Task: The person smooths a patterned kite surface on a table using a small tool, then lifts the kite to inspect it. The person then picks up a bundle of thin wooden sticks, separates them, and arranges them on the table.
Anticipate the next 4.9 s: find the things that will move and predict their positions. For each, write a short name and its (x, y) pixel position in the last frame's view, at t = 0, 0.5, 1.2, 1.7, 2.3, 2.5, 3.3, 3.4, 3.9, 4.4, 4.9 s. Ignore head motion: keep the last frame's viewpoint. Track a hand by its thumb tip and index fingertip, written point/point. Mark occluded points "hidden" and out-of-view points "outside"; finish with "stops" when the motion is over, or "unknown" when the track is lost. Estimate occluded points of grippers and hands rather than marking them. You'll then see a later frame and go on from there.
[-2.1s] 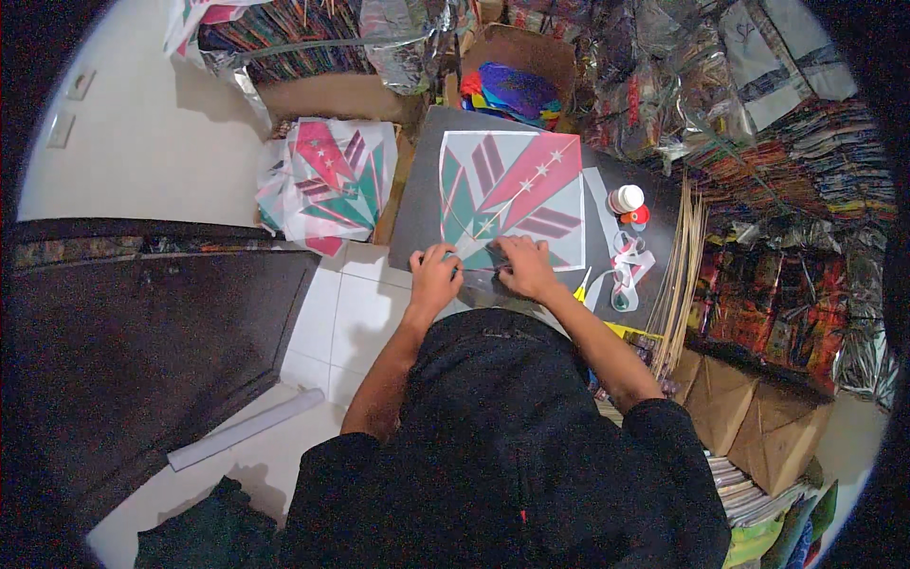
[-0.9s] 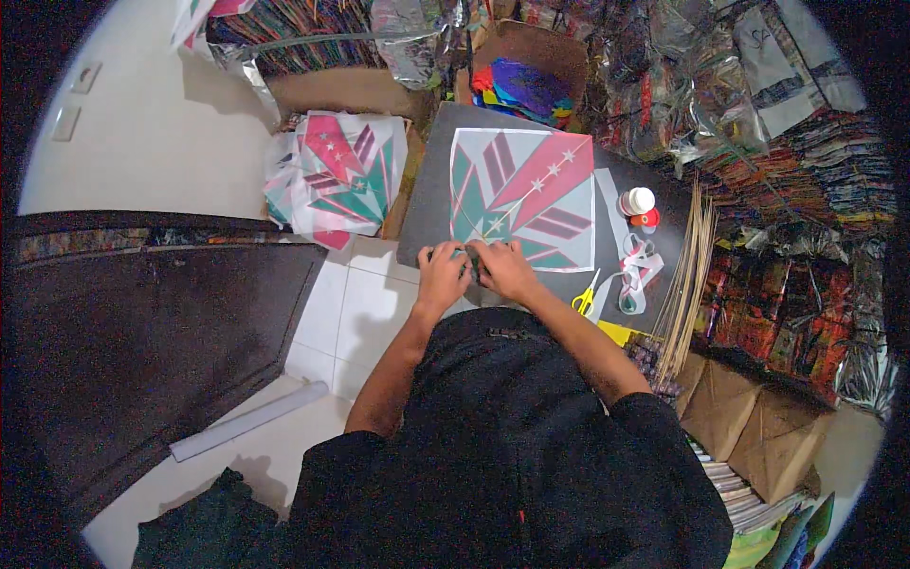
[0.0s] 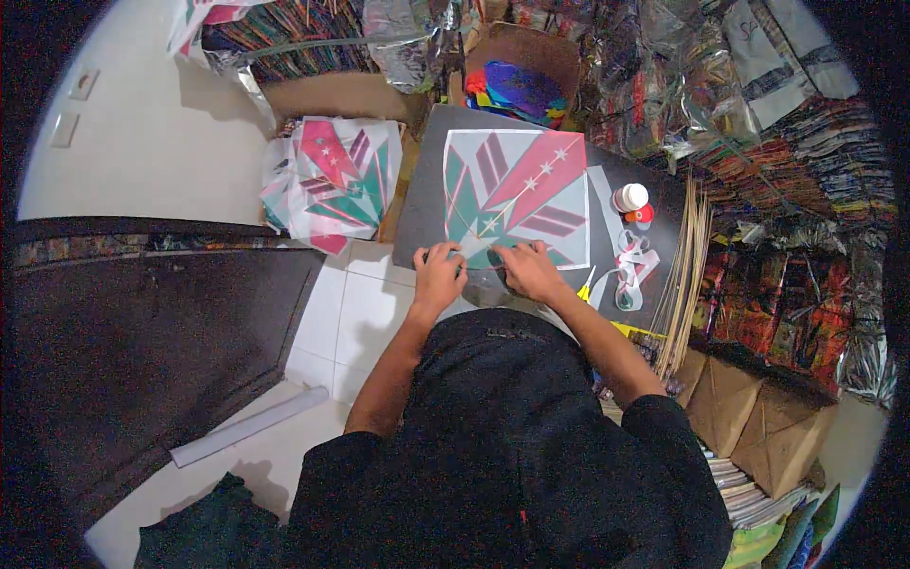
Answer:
right hand: (512, 274)/(496, 248) (525, 274)/(524, 242) (478, 276)/(467, 241) (477, 273)/(469, 242) (503, 275)/(491, 247) (512, 274)/(500, 248) (519, 276)/(518, 268) (521, 277)/(521, 268) (535, 275)/(535, 267) (526, 278)/(523, 251) (508, 276)/(502, 248)

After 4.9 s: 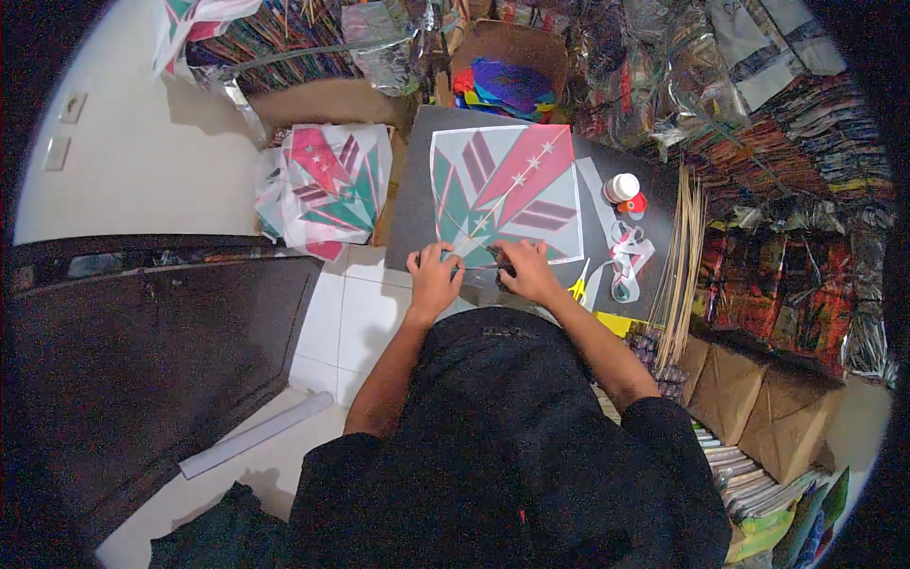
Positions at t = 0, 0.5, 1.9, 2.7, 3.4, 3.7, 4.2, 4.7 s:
left hand: (460, 274)/(459, 267) (461, 274)/(460, 267) (460, 274)/(459, 266) (468, 293)/(474, 277) (469, 301)/(476, 281) (471, 302)/(477, 278) (477, 302)/(484, 268) (478, 301)/(482, 267)
right hand: (503, 273)/(494, 245) (513, 272)/(503, 250) (530, 272)/(529, 254) (528, 286)/(527, 264) (531, 294)/(526, 272) (530, 297)/(524, 271) (526, 303)/(517, 273) (521, 307)/(510, 275)

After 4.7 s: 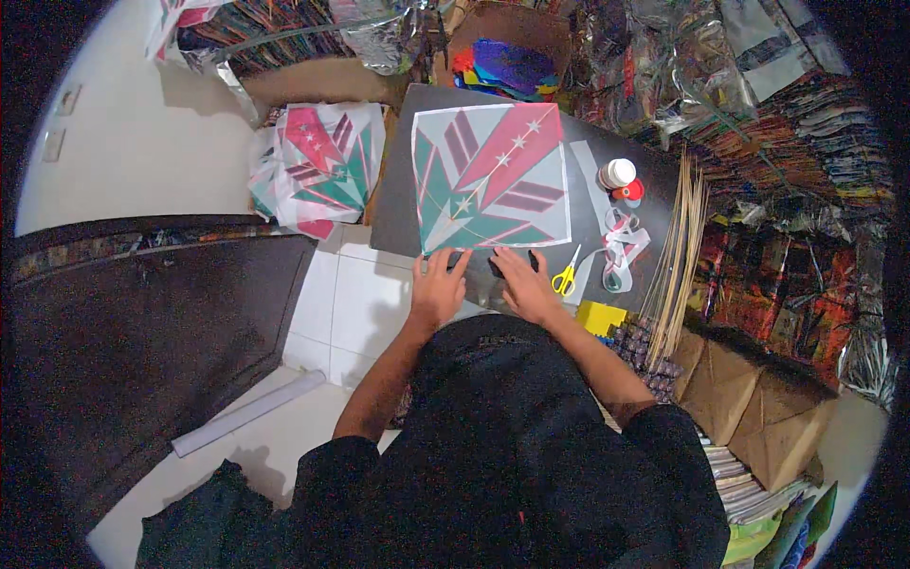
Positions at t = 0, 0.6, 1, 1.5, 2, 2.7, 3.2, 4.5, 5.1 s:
left hand: (463, 283)/(468, 249) (446, 283)/(444, 251) (461, 281)/(464, 247) (473, 285)/(481, 254) (482, 279)/(493, 248) (467, 275)/(476, 245) (438, 277)/(439, 251) (449, 274)/(456, 244) (415, 272)/(418, 248)
right hand: (506, 292)/(496, 258) (506, 291)/(495, 259) (506, 293)/(493, 266) (515, 285)/(510, 257) (510, 285)/(503, 256) (532, 272)/(534, 243) (526, 272)/(528, 240) (494, 276)/(488, 239) (496, 277)/(488, 240)

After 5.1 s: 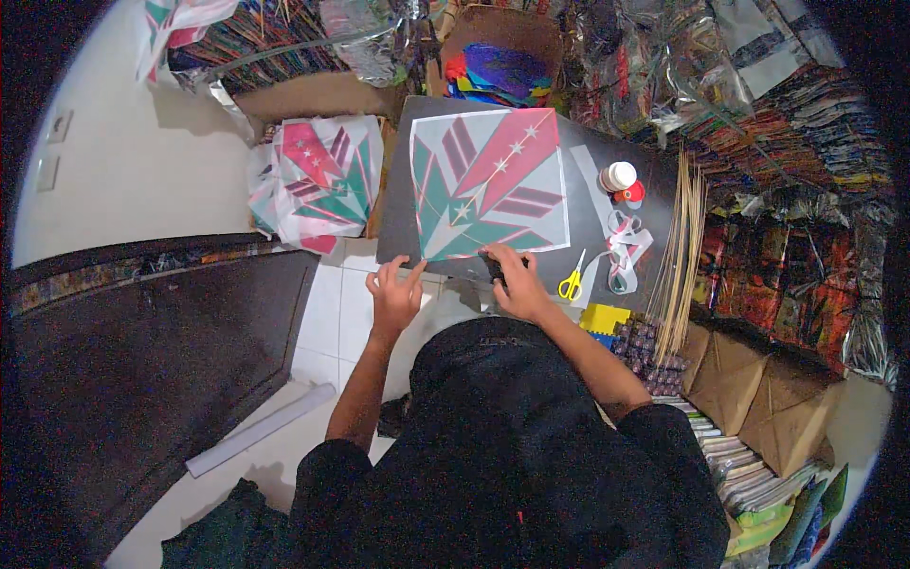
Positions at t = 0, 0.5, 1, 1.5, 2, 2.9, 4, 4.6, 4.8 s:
red, green and white patterned kite: (488, 182) (488, 183) (489, 183) (489, 178) (485, 185) (445, 210) (459, 153) (454, 159) (443, 162)
left hand: (418, 283)/(420, 259) (422, 269)/(420, 248) (430, 271)/(434, 257) (431, 270)/(439, 256) (415, 259)/(418, 246) (355, 205)/(354, 191) (313, 132)/(337, 119) (312, 133)/(340, 123) (307, 136)/(335, 126)
right hand: (498, 285)/(489, 248) (495, 285)/(487, 251) (513, 288)/(511, 254) (521, 281)/(524, 251) (543, 273)/(554, 232) (603, 184)/(656, 128) (619, 187)/(608, 174) (595, 194)/(594, 174) (587, 195)/(583, 180)

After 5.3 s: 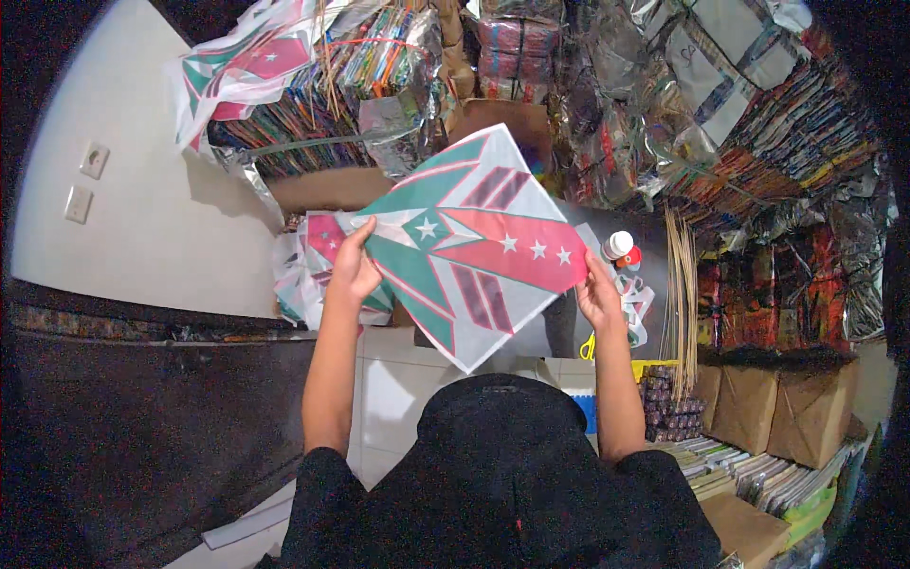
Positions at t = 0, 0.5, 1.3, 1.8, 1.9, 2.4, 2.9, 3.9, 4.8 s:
red, green and white patterned kite: (476, 239) (465, 228) (512, 213) (526, 239) (526, 237) (510, 220) (489, 202) (451, 116) (270, 39)
left hand: (371, 217)/(393, 213) (358, 227)/(378, 218) (455, 280)/(472, 257) (455, 277)/(455, 273) (460, 276)/(458, 272) (464, 271)/(458, 262) (431, 243)/(428, 238) (385, 184)/(389, 175) (241, 79)/(245, 84)
right hand: (589, 253)/(583, 247) (596, 253)/(586, 248) (565, 263)/(562, 259) (592, 266)/(589, 259) (594, 264)/(590, 254) (561, 266)/(568, 256) (533, 256)/(563, 246) (497, 234)/(522, 207) (322, 62)/(351, 49)

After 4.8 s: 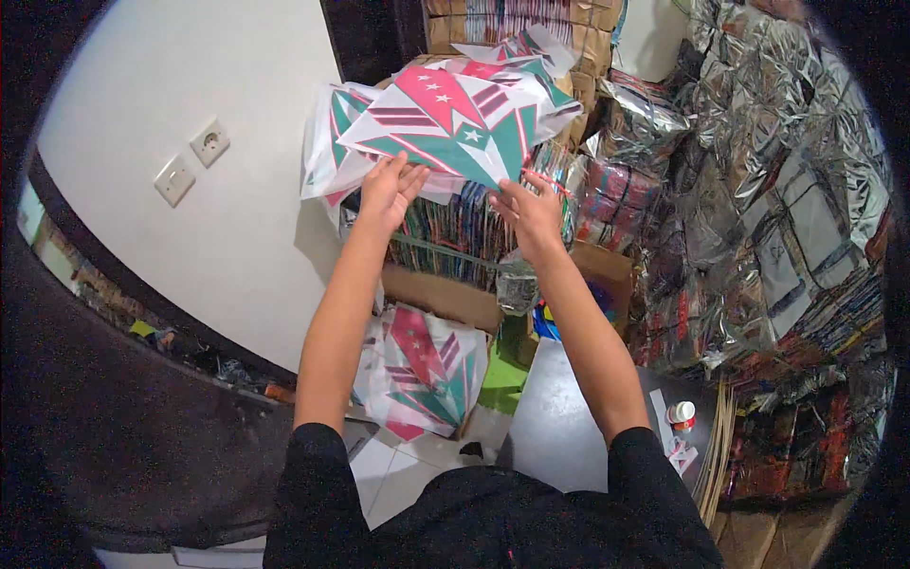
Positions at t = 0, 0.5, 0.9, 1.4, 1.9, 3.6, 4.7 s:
red, green and white patterned kite: (449, 125) (424, 101) (482, 81) (470, 87) (448, 104) (444, 113) (462, 97)
bundle of thin wooden sticks: (498, 195) (498, 195) (498, 195) (498, 195) (498, 195) (501, 173) (504, 176)
left hand: (404, 153)/(403, 159) (382, 116)/(383, 122) (386, 155)/(383, 138) (372, 181)/(375, 166) (425, 192)/(420, 181) (435, 144)/(437, 152) (407, 100)/(415, 101)
right hand: (502, 183)/(522, 176) (466, 129)/(494, 130) (485, 109)/(509, 104) (470, 121)/(478, 107) (470, 148)/(462, 130) (498, 196)/(512, 168) (516, 216)/(534, 186)

